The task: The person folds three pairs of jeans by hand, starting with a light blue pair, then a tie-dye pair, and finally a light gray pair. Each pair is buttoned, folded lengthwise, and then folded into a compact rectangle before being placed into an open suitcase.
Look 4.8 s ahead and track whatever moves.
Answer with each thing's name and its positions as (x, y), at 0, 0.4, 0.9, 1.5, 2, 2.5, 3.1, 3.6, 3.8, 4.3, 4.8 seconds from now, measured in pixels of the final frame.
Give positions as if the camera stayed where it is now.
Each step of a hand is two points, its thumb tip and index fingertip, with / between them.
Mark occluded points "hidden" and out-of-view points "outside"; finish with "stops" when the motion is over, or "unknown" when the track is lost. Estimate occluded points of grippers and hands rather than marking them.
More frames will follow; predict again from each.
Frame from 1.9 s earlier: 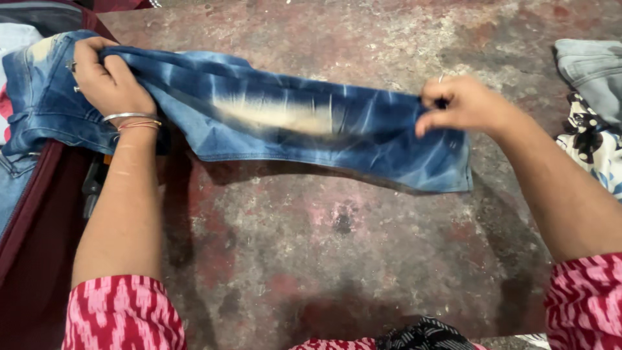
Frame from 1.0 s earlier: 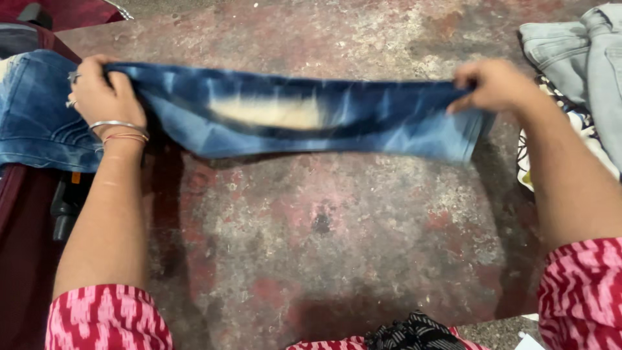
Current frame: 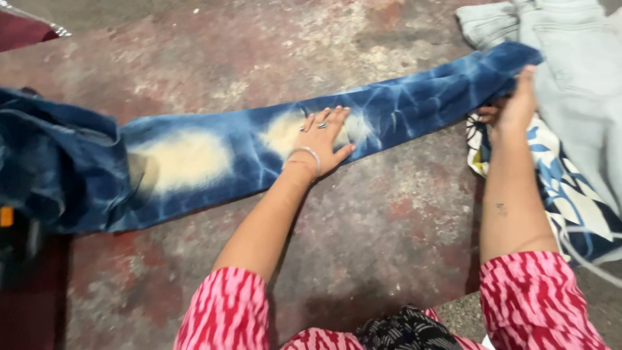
blue tie-dye jeans: (248, 154) (251, 152) (254, 147) (255, 152) (245, 150) (247, 152) (228, 155) (200, 156) stops
left hand: (353, 147)/(347, 107) (342, 116)/(335, 96) (325, 89)/(320, 77) (369, 149)/(370, 112) (362, 135)/(349, 101) (363, 143)/(366, 116) (321, 143)/(314, 115) (279, 160)/(269, 135) (276, 158)/(265, 137) (279, 151)/(272, 122) (275, 152)/(268, 123)
right hand: (527, 75)/(515, 79) (515, 71)/(523, 60) (505, 75)/(532, 67) (505, 47)/(530, 47) (360, 127)/(369, 104) (370, 105)/(384, 77) (405, 93)/(417, 67) (273, 152)/(264, 130) (276, 142)/(271, 124) (278, 139)/(279, 104) (296, 133)/(307, 106)

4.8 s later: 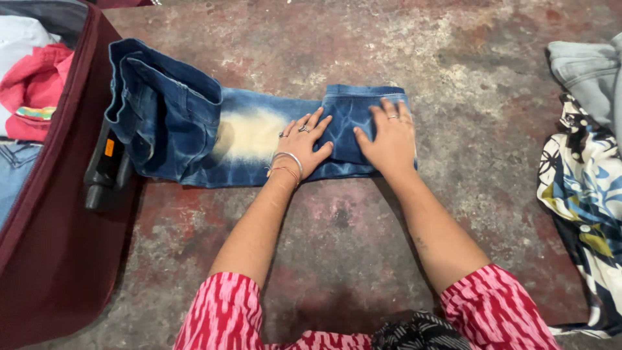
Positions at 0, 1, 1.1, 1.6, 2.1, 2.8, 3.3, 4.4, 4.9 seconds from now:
blue tie-dye jeans: (258, 134) (352, 133) (349, 133) (302, 140) (305, 140) (302, 143) (301, 142) (308, 136) (357, 128)
left hand: (331, 146)/(329, 116) (356, 142)/(351, 111) (357, 143)/(351, 113) (338, 169)/(342, 126) (349, 154)/(351, 125) (346, 126)/(339, 96) (337, 135)/(332, 107) (327, 140)/(311, 107) (307, 142)/(291, 109)
right hand: (356, 131)/(372, 105) (520, 83)/(529, 74) (500, 79)/(512, 65) (356, 134)/(364, 100) (353, 116)/(364, 89) (345, 137)/(355, 95) (341, 135)/(353, 93) (412, 112)/(414, 107) (460, 94)/(464, 93)

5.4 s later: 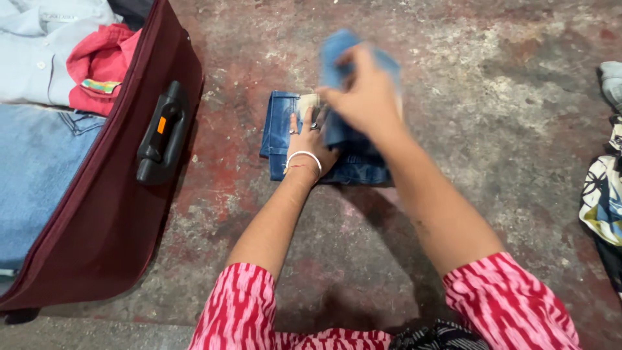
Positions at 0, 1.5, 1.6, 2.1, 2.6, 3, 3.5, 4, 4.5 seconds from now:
blue tie-dye jeans: (335, 126) (326, 128) (326, 129) (327, 125) (323, 128) (318, 128) (316, 127) (306, 139) (115, 120)
left hand: (340, 146)/(332, 113) (310, 109)/(301, 84) (339, 120)/(327, 92) (344, 125)/(329, 96) (338, 129)/(326, 101) (301, 120)/(255, 104) (294, 123)/(270, 125) (290, 126)/(284, 117) (110, 94)/(108, 76)
right hand: (331, 94)/(348, 65) (328, 122)/(339, 91) (332, 123)/(337, 92) (327, 125)/(336, 92) (327, 126)/(337, 93) (327, 129)/(341, 98) (327, 130)/(338, 99) (325, 138)/(330, 105) (203, 119)/(209, 67)

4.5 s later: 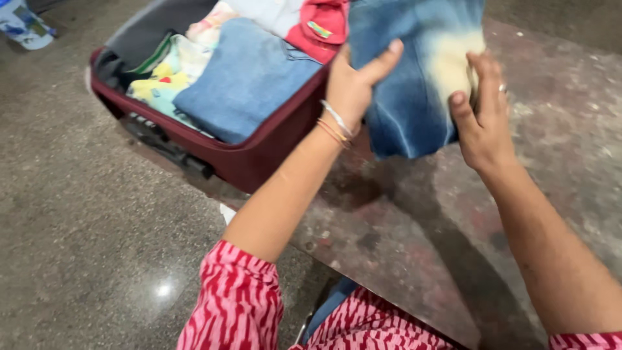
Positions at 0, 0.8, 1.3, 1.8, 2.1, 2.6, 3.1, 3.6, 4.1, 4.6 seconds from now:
blue tie-dye jeans: (416, 70) (194, 51) (191, 56) (194, 55) (192, 46) (235, 59) hidden hidden hidden hidden
left hand: (395, 48)/(390, 35) (183, 60)/(151, 29) (222, 108)/(193, 56) (218, 112)/(196, 54) (220, 110)/(188, 54) (343, 100)/(351, 80) (576, 236)/outside outside outside outside
right hand: (450, 99)/(472, 58) (245, 75)/(225, 49) (230, 94)/(205, 69) (228, 98)/(211, 73) (232, 112)/(214, 80) (344, 147)/(342, 115) (578, 256)/(592, 227) outside outside outside

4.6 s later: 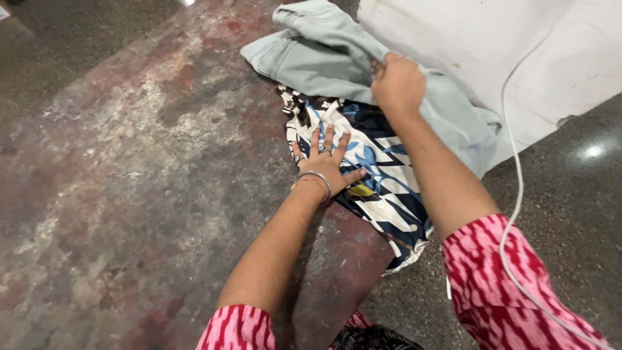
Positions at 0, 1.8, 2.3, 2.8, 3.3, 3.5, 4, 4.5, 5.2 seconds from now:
light gray jeans: (384, 83) (38, 299) (63, 320) (107, 306) (105, 295) (108, 300) (106, 301) (103, 306) (103, 300)
left hand: (365, 175)/(349, 132) outside (29, 348)/outside (42, 319)/(62, 319) (44, 288)/(53, 282) (61, 298)/(58, 290) (57, 299)/(49, 299) (50, 299)/(44, 299) (33, 288)/(27, 289)
right hand: (378, 67)/(386, 71) (174, 83)/(185, 82) (85, 314)/(71, 299) (60, 276)/(112, 262) (44, 281)/(86, 265) (63, 265)/(88, 261) (57, 271)/(88, 265) (61, 321)/(88, 296) (62, 319)/(87, 301)

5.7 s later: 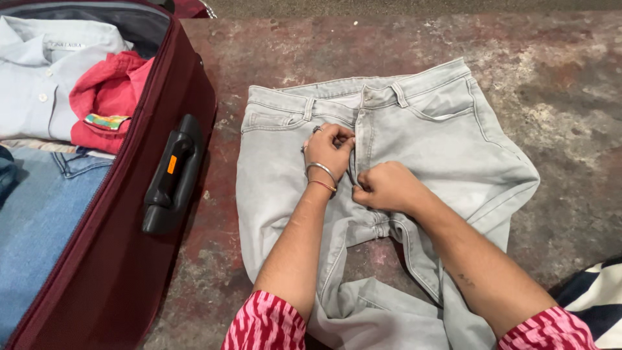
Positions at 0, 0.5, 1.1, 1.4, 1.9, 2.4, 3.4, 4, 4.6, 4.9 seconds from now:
left hand: (354, 142)/(350, 138) (351, 139)/(348, 137) (371, 157)/(365, 153) (368, 148)/(363, 145) (358, 145)/(354, 141) (347, 131)/(342, 131) (362, 153)/(359, 139) (359, 139)/(348, 140) (362, 140)/(341, 122) (358, 132)/(341, 122)
right hand: (357, 192)/(371, 191) (356, 190)/(371, 191) (382, 135)/(382, 158) (384, 131)/(379, 155) (354, 182)/(368, 183) (352, 191)/(368, 189) (374, 156)/(377, 161) (366, 171)/(367, 168) (367, 165)/(375, 158) (365, 162)/(375, 156)

